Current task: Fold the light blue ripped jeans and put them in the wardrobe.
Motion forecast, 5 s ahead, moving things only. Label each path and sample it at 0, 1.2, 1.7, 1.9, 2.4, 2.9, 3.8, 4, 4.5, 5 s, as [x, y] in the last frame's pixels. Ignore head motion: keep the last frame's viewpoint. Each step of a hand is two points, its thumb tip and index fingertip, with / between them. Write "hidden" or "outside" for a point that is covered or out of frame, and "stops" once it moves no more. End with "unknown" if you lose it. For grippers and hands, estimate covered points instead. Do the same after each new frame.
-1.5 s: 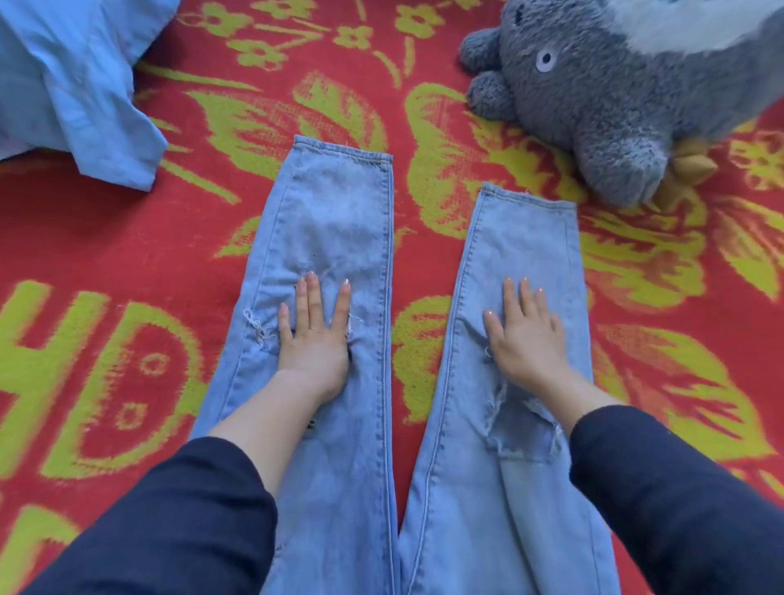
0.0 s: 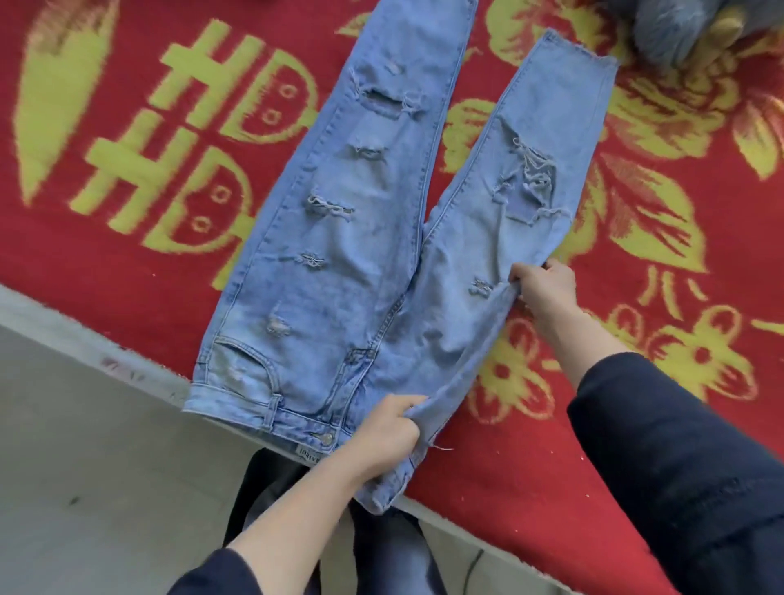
light blue ripped jeans: [398, 264] [350, 211] [375, 178] [360, 141] [355, 168] [344, 192] [280, 348] [255, 386] [288, 266] [347, 167]
left hand: [401, 436]/[438, 424] [333, 161]/[315, 162] [345, 143]/[337, 147] [343, 125]/[331, 125] [326, 116]/[320, 122] [274, 223]/[260, 221] [140, 571]/[140, 542] outside [214, 160]/[252, 184] outside/[339, 12]
right hand: [512, 279]/[521, 275] [393, 78]/[411, 66] [441, 32]/[460, 34] outside [390, 58]/[407, 48] [376, 245]/[423, 252] outside/[267, 589] outside/[308, 539] [390, 295]/[368, 278] [426, 93]/[439, 94]

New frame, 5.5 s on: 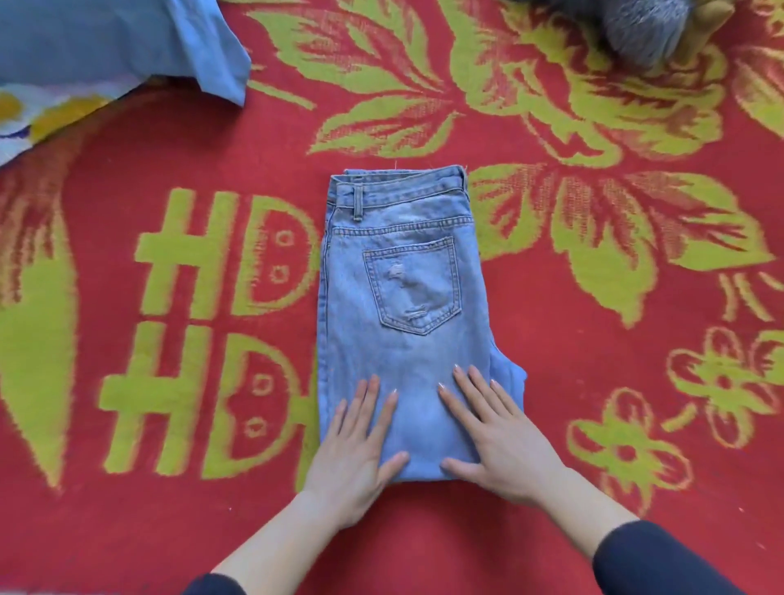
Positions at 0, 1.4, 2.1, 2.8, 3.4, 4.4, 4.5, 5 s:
light blue ripped jeans: [410, 337] [448, 478] [436, 460] outside outside outside outside outside
left hand: [405, 458]/[392, 393] [373, 448]/[366, 454] [399, 393]/[394, 348] outside unknown
right hand: [444, 467]/[442, 386] [513, 421]/[517, 418] [457, 403]/[441, 340] outside unknown

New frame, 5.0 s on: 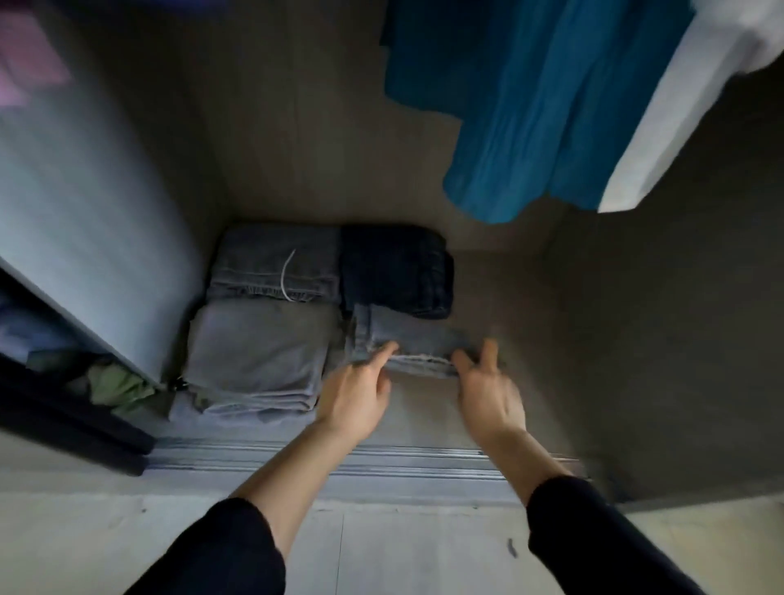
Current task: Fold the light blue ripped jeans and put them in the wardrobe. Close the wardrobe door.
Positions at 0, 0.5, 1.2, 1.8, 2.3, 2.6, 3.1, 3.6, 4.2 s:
left hand: [381, 369]/[394, 334] [380, 440]/[379, 383] [80, 187]/[153, 177] unknown
right hand: [475, 385]/[457, 355] [443, 446]/[435, 393] [339, 132]/[338, 139] unknown

